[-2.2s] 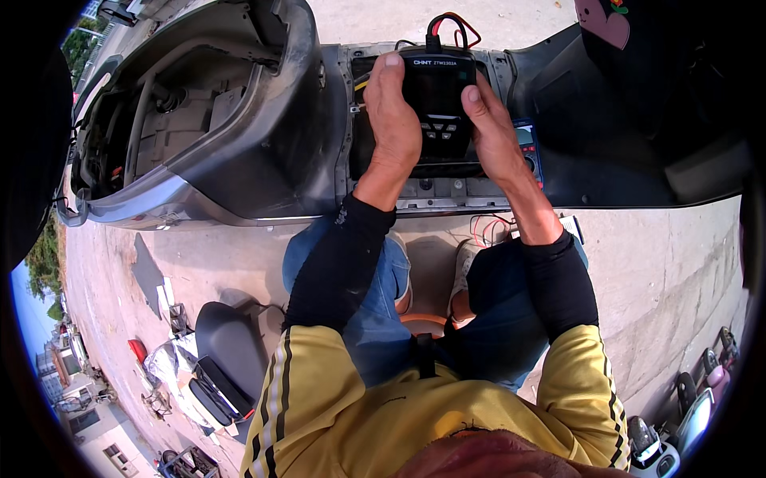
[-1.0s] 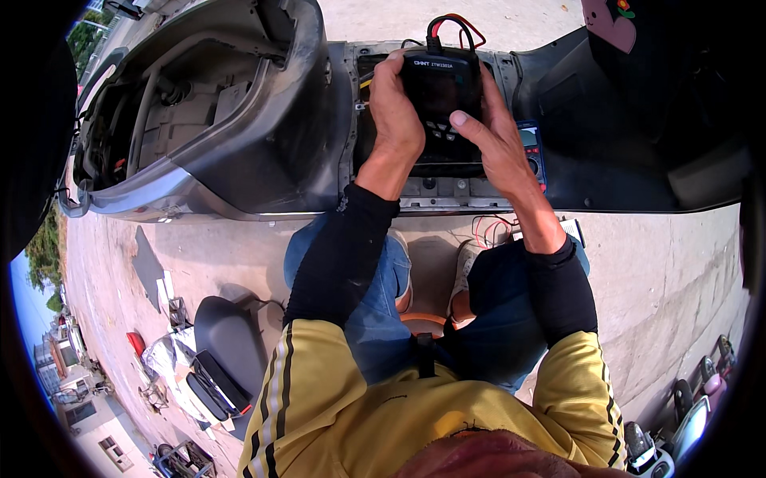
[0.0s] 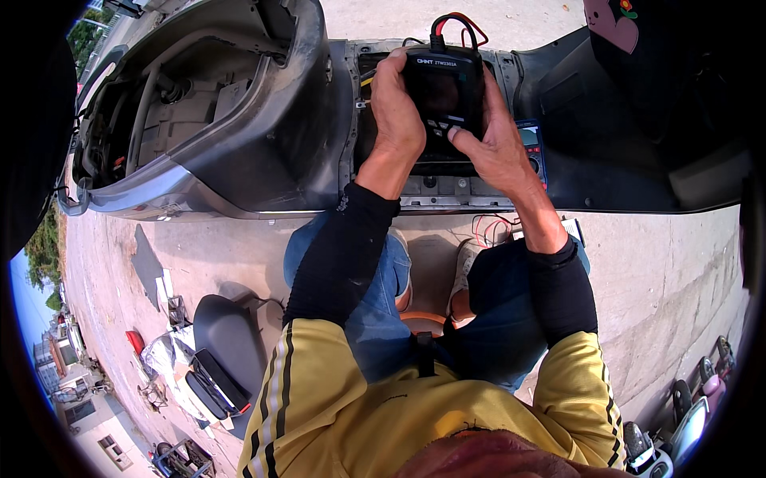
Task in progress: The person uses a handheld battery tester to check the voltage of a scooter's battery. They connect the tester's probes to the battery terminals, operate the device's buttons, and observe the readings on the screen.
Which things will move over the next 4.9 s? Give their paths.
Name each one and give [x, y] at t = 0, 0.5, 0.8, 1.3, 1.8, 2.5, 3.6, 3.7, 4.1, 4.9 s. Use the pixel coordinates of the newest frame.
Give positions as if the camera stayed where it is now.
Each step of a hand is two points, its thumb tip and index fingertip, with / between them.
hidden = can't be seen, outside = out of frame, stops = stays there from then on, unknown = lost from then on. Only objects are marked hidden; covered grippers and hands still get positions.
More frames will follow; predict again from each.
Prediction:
right hand: [455, 130]/[476, 59] [455, 130]/[475, 61] [455, 129]/[476, 60] [457, 129]/[476, 61] [455, 129]/[478, 60] [554, 291]/[584, 267] outside outside [570, 451]/[550, 459] [594, 464]/[589, 477]

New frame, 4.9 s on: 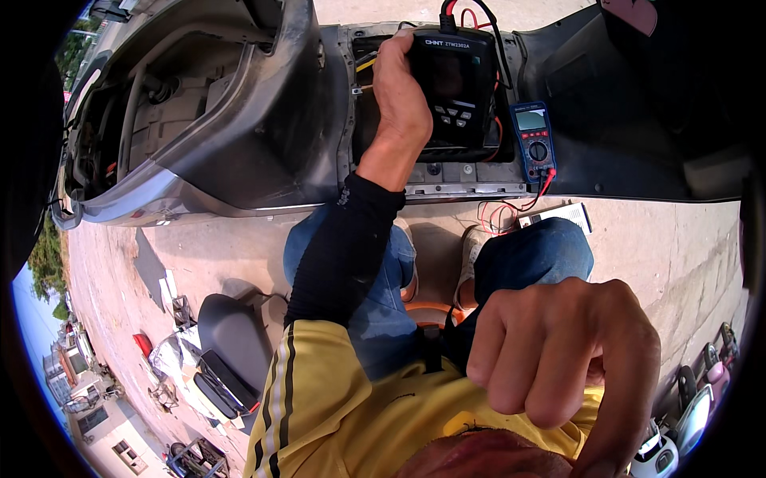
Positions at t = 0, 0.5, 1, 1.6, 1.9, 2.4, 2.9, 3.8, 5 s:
right hand: outside [537, 449]/[496, 459] [520, 474]/[477, 477] [507, 466]/[475, 464] outside/[497, 473] [507, 105]/[516, 70] [465, 131]/[476, 82] [462, 128]/[476, 84] [464, 128]/[479, 89]

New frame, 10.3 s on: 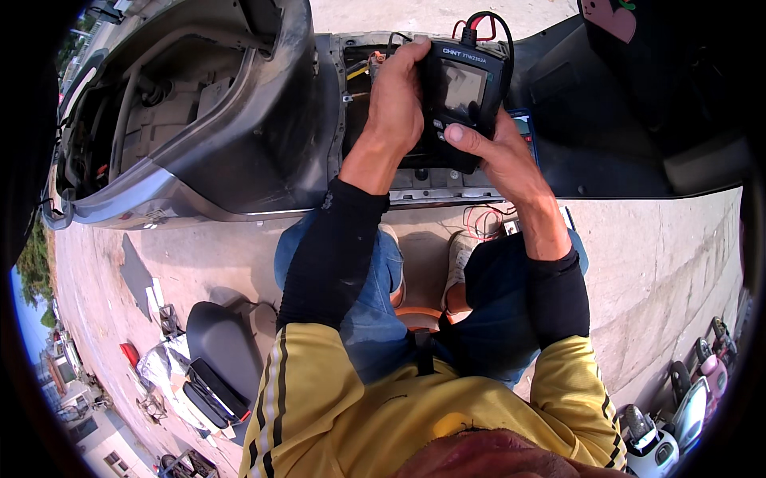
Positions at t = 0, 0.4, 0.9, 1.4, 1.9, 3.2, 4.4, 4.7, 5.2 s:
black handheld battery tester: [462, 103] [497, 94] [555, 84] [551, 90] [560, 91] [563, 100] [514, 84] [520, 90] [524, 91]
red alligator clamp: hidden hidden [479, 86] [479, 86] [480, 88] [471, 72] [443, 107] [447, 112] [430, 111]
black alligator clamp: hidden hidden [387, 80] [382, 60] hidden hidden [364, 123] [366, 126] [344, 116]
left hand: [411, 40]/[439, 46] [367, 24]/[399, 29] [390, 55]/[365, 55] [399, 48]/[397, 63] [477, 73]/[455, 76] [465, 81]/[438, 76] [398, 116]/[404, 91] [399, 131]/[405, 97] [389, 134]/[388, 99]
right hand: [448, 127]/[452, 92] [523, 124]/[467, 92] [607, 101]/[514, 68] [601, 103]/[515, 65] [616, 107]/[520, 63] [620, 98]/[535, 60] [559, 77]/[478, 45] [575, 79]/[492, 48] [582, 78]/[502, 47]

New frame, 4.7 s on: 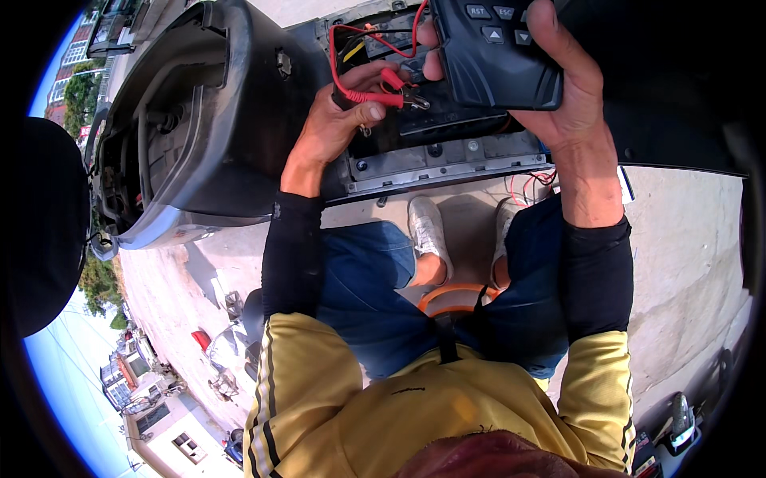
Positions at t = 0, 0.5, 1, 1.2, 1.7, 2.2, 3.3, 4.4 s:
black handheld battery tester: [497, 33] [501, 34] [505, 43] [512, 45] [518, 51] [535, 56] [548, 68] [587, 73]
red alligator clamp: [396, 91] [385, 92] [385, 77] [391, 77] [401, 75] [400, 76] [426, 77] [430, 74]
black alligator clamp: [353, 112] [328, 108] [352, 87] [357, 88] [360, 83] [356, 90] hidden hidden
left hand: [387, 111]/[394, 70] [381, 115]/[374, 76] [386, 92]/[380, 67] [389, 95]/[383, 70] [392, 93]/[390, 67] [385, 98]/[382, 74] [406, 93]/[403, 78] [406, 92]/[403, 74]
right hand: [569, 1]/outside outside outside outside outside/[468, 13] outside outside/[524, 15] [635, 24]/[571, 15]

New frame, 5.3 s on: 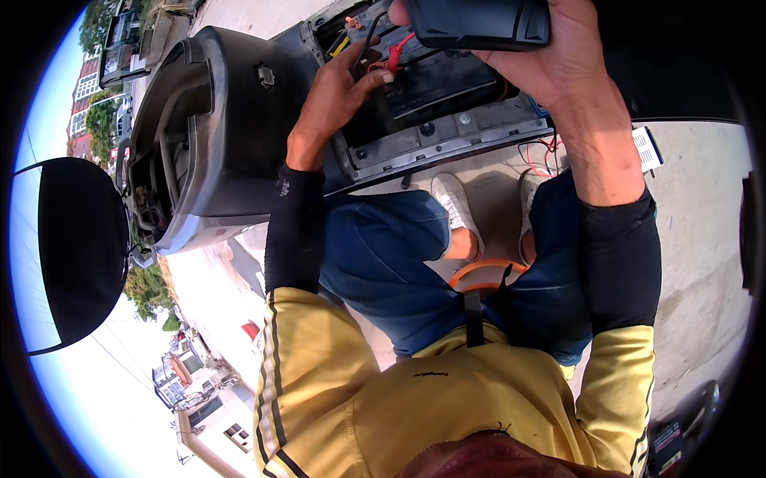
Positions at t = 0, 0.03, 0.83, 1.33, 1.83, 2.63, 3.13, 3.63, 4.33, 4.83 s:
red alligator clamp: [391, 61] [390, 60] [384, 60] [379, 59] [375, 68] [387, 57] [390, 57] [375, 59] stops
black alligator clamp: [358, 72] [358, 70] [359, 74] [360, 76] [353, 82] [364, 71] [371, 65] [356, 69] [356, 68] [339, 76]
left hand: [395, 75]/[380, 44] [396, 74]/[381, 43] [384, 71]/[382, 53] [378, 75]/[382, 60] [374, 79]/[377, 62] [398, 68]/[383, 50] [399, 69]/[389, 53] [387, 68]/[373, 52] [386, 70]/[381, 51] [360, 70]/[356, 57]

